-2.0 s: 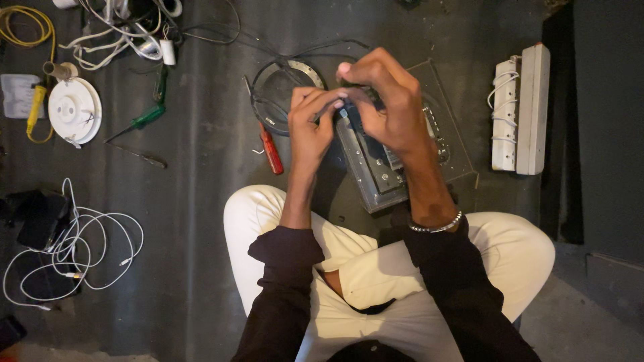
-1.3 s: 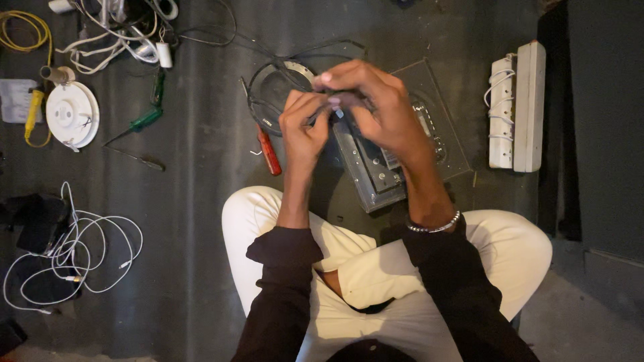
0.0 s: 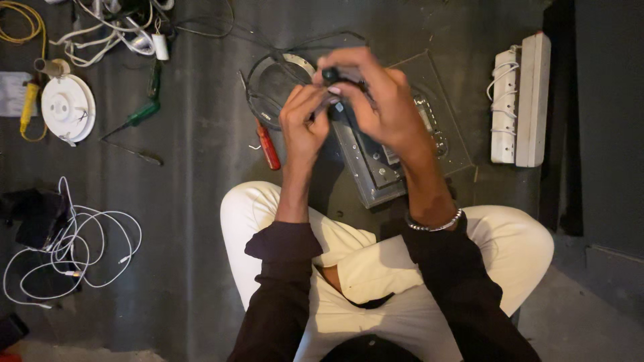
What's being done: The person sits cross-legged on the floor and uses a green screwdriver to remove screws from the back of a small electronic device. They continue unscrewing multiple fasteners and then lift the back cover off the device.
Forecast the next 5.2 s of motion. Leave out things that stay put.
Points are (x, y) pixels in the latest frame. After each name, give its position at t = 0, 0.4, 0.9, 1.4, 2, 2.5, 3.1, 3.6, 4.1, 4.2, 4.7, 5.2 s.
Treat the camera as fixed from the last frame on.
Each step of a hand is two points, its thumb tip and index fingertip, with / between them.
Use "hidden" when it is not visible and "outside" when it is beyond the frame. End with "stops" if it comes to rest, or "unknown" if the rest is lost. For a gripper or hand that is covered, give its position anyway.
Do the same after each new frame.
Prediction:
right hand: (340, 82)/(328, 58) (346, 85)/(323, 63) (328, 86)/(327, 60) (342, 87)/(327, 64) (345, 88)/(324, 70) (334, 90)/(323, 68) (325, 92)/(325, 64) (335, 97)/(319, 66) (339, 90)/(328, 71) (338, 87)/(326, 69) (327, 92)/(326, 67) (338, 90)/(325, 67)

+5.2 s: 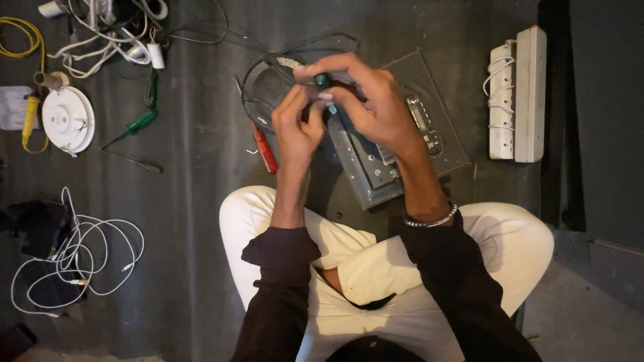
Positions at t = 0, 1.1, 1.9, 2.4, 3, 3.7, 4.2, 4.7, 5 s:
green-handled screwdriver: (322, 82) (318, 87) (321, 81) (328, 78) (360, 67) (383, 56) (407, 45) stops
left hand: (320, 100)/(323, 90) (319, 99)/(318, 91) (302, 98)/(305, 88) (328, 151)/(324, 145) (327, 147)/(319, 146) (322, 100)/(322, 86) (362, 87)/(371, 71) (379, 85)/(376, 78) (380, 87)/(378, 78)
right hand: (328, 89)/(313, 67) (321, 90)/(314, 67) (323, 88)/(317, 62) (326, 87)/(323, 58) (356, 65)/(363, 38) (379, 51)/(389, 26) (407, 37)/(427, 1) stops

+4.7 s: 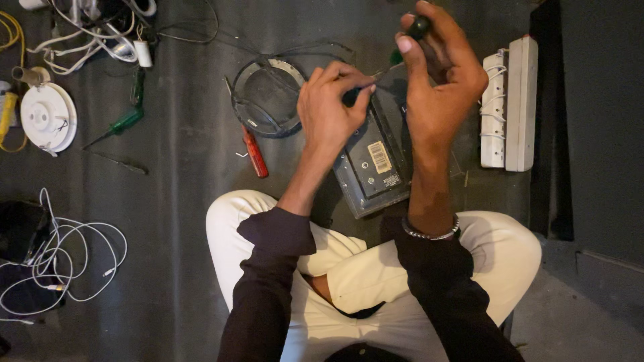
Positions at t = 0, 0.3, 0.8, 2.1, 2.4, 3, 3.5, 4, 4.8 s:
green-handled screwdriver: (402, 50) (402, 49) (401, 51) (387, 52) (385, 52) (388, 48) (388, 52) (379, 53) (391, 57)
left hand: (372, 88)/(369, 81) (373, 90)/(371, 81) (370, 89)/(368, 69) (368, 86)/(348, 52) (369, 87)/(352, 51) (359, 79)/(351, 47) (356, 92)/(370, 71) (357, 86)/(363, 67) (365, 86)/(368, 70)
right hand: (401, 41)/(425, 5) (399, 42)/(424, 6) (399, 40)/(423, 4) (388, 47)/(396, 10) (386, 47)/(393, 10) (388, 44)/(408, 6) (390, 45)/(397, 12) (364, 59)/(391, 23) (374, 57)/(397, 33)

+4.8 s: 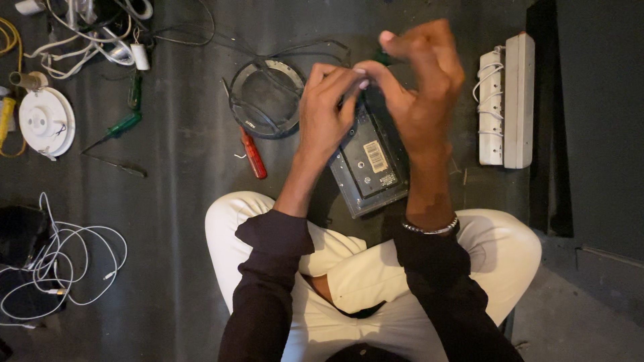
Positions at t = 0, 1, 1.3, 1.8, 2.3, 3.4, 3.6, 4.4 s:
right hand: (365, 58)/(387, 35) (372, 55)/(380, 39) (364, 53)/(392, 33) (367, 62)/(382, 39) (365, 60)/(373, 42) (365, 62)/(380, 44) (362, 63)/(382, 36) (368, 58)/(381, 38)

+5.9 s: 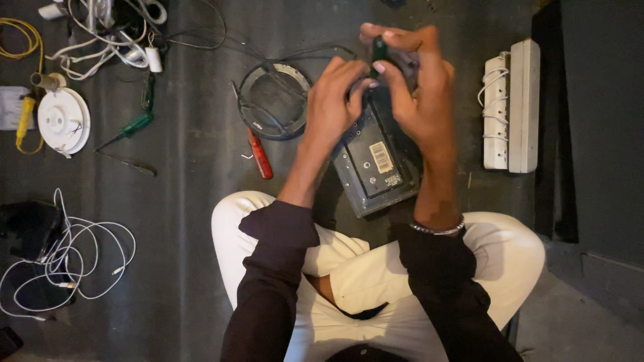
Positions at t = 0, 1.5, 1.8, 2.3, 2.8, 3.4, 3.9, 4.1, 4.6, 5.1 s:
green-handled screwdriver: (378, 57) (377, 61) (378, 64) (376, 57) (381, 62) (376, 71) (377, 66) stops
left hand: (367, 82)/(367, 67) (364, 85)/(363, 72) (365, 84)/(365, 70) (366, 84)/(367, 66) (323, 96)/(322, 88) (335, 120)/(340, 106) (355, 132)/(362, 116) (355, 133)/(362, 115) (361, 130)/(362, 112) (365, 129)/(365, 113)
right hand: (384, 62)/(393, 41) (380, 63)/(386, 45) (381, 68)/(375, 51) (376, 62)/(379, 41) (380, 59)/(386, 36) (373, 69)/(374, 44) (371, 66)/(376, 45) (373, 64)/(380, 40) (370, 64)/(375, 38) (368, 65)/(374, 38)

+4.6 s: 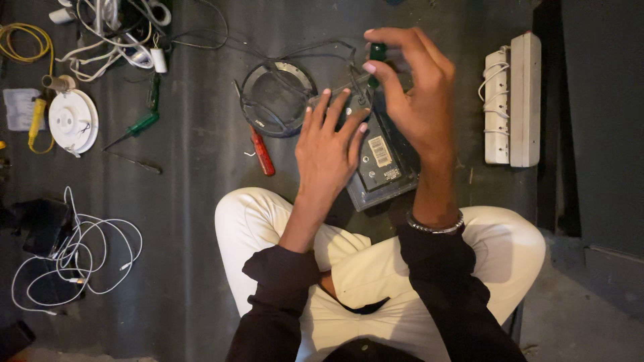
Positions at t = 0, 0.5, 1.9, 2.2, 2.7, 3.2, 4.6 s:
green-handled screwdriver: (375, 63) (375, 63) (379, 63) (379, 62) (379, 63) (384, 61) (377, 128)
left hand: (363, 128)/(364, 111) (366, 127)/(367, 112) (366, 132)/(366, 114) (365, 131)/(368, 115) (387, 141)/(371, 116) (372, 131)/(368, 108) (307, 144)/(306, 132)
right hand: (371, 62)/(374, 36) (369, 63)/(374, 36) (372, 63)/(376, 35) (374, 62)/(378, 41) (374, 66)/(378, 39) (380, 67)/(385, 45) (371, 137)/(375, 107)

